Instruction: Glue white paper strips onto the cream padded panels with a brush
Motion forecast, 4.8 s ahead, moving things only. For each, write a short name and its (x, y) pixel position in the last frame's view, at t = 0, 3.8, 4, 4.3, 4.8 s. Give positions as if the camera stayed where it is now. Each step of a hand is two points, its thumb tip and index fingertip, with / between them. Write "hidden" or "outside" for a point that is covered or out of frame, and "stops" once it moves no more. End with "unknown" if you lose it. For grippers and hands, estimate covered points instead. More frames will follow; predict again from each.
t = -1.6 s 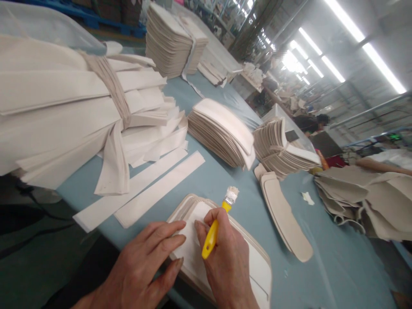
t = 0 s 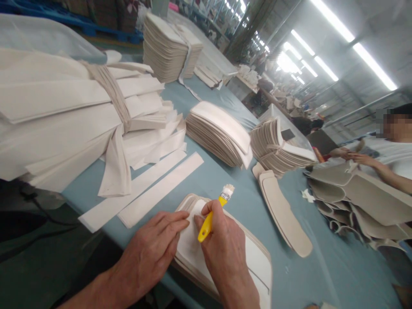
yellow-handled glue brush: (215, 213) (292, 299) (291, 299) (288, 299) (281, 298)
white paper strip: (202, 261) (237, 274) (235, 273) (227, 270) (230, 272)
right hand: (206, 222)/(203, 216) (275, 293)/(276, 301) (272, 294)/(273, 304) (268, 294)/(269, 300) (259, 294)/(262, 298)

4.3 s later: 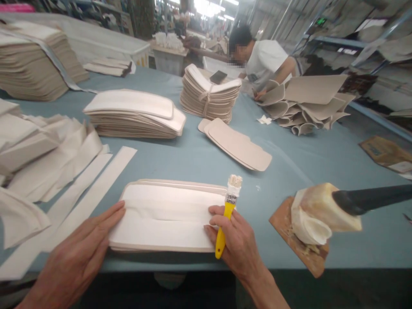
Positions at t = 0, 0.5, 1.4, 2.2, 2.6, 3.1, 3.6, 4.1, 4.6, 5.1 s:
yellow-handled glue brush: (227, 215) (203, 221) (189, 249) (187, 243) (189, 241) (208, 250) (211, 247) (265, 235) (247, 218) (215, 218)
left hand: (105, 239)/(123, 212) (106, 237)/(123, 213) (107, 237)/(126, 214) (144, 235)/(150, 229) (149, 230)/(164, 218) (164, 226)/(174, 217) (183, 242)/(197, 219) (176, 243)/(197, 230) (170, 243)/(199, 233) (175, 244)/(198, 236)
right hand: (211, 223)/(210, 227) (183, 231)/(183, 233) (172, 266)/(172, 262) (180, 251)/(172, 252) (178, 249)/(172, 253) (198, 253)/(187, 256) (196, 252)/(188, 254) (242, 228)/(244, 231) (235, 223)/(230, 222) (196, 239)/(202, 225)

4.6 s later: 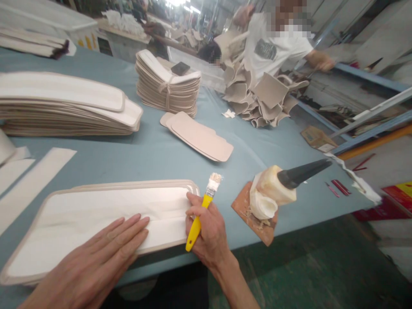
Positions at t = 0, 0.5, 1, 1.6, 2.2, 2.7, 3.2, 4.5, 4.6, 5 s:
yellow-handled glue brush: (203, 210) (171, 217) (180, 243) (166, 221) (169, 235) (211, 221) (214, 214) (201, 205) (199, 201) (203, 195)
white paper strip: (106, 240) (107, 240) (115, 239) (123, 243) (119, 243) (110, 242) (117, 238) (103, 244) stops
left hand: (117, 257)/(149, 238) (122, 257)/(150, 241) (142, 247)/(141, 209) (141, 257)/(150, 224) (125, 265)/(140, 249) (125, 262)/(144, 250) unknown
right hand: (192, 218)/(186, 218) (148, 245)/(155, 228) (163, 251)/(157, 252) (154, 231)/(148, 231) (151, 246)/(149, 251) (194, 218)/(194, 220) (199, 215)/(199, 214) (194, 213)/(191, 218) (193, 210)/(189, 217) (194, 206)/(188, 212)

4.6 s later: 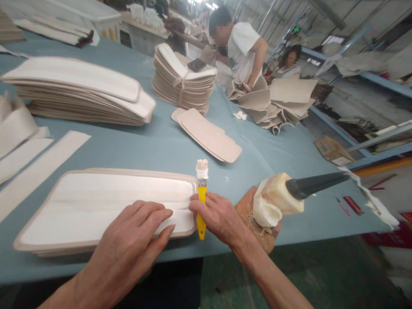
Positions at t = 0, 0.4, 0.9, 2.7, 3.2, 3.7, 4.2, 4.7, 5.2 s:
yellow-handled glue brush: (202, 198) (207, 192) (230, 202) (111, 171) (92, 191) (60, 196) (49, 193) (65, 198) (74, 197)
white paper strip: (106, 225) (106, 224) (102, 224) (91, 219) (65, 239) (52, 245) (62, 244) (70, 242) (74, 239)
left hand: (169, 223)/(173, 217) (170, 210)/(175, 203) (168, 204)/(172, 217) (61, 225)/(108, 213) (19, 229)/(91, 216) (10, 286)/(25, 273) (29, 235)/(44, 222) (32, 235)/(45, 223) (29, 236)/(40, 222)
right hand: (196, 206)/(191, 212) (198, 202)/(191, 207) (208, 202)/(212, 207) (84, 192)/(101, 182) (81, 212)/(78, 201) (47, 207)/(55, 208) (30, 206)/(45, 204) (45, 210)/(58, 211) (58, 208)/(68, 210)

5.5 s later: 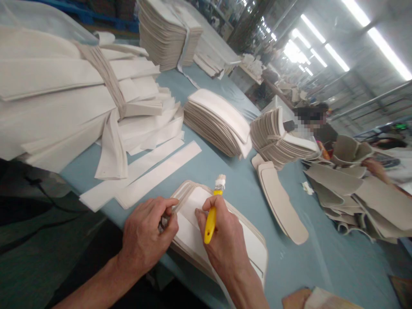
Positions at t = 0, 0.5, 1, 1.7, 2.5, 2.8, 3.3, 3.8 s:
yellow-handled glue brush: (214, 209) (213, 208) (214, 207) (213, 204) (210, 198) (210, 198) (211, 198) (217, 206)
white paper strip: (205, 246) (204, 245) (204, 247) (204, 245) (210, 249) (209, 251) (211, 250) (213, 255)
left hand: (170, 212)/(176, 205) (170, 216)/(185, 208) (170, 217)/(186, 206) (171, 218)/(186, 206) (167, 220)/(184, 208) (170, 223)/(182, 213) (175, 217)/(192, 211) (174, 229)/(193, 219)
right hand: (202, 212)/(204, 213) (201, 212)/(203, 212) (201, 212)/(203, 211) (202, 209)/(202, 207) (194, 202)/(200, 202) (198, 201)/(201, 202) (202, 202)/(202, 202) (204, 209)/(206, 207)

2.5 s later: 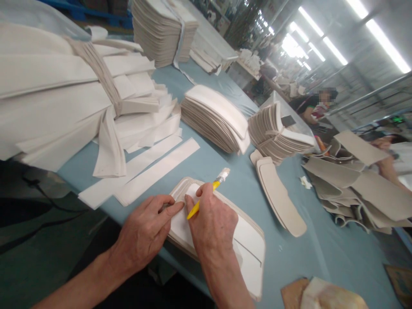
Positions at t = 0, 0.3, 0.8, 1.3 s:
yellow-handled glue brush: (209, 194) (209, 194) (210, 194) (215, 201)
left hand: (167, 216)/(183, 204) (170, 219)/(181, 209) (174, 212)/(191, 207) (174, 224)/(192, 214)
right hand: (193, 198)/(199, 198) (197, 197)/(200, 198) (201, 198)/(201, 197) (203, 204)/(205, 202)

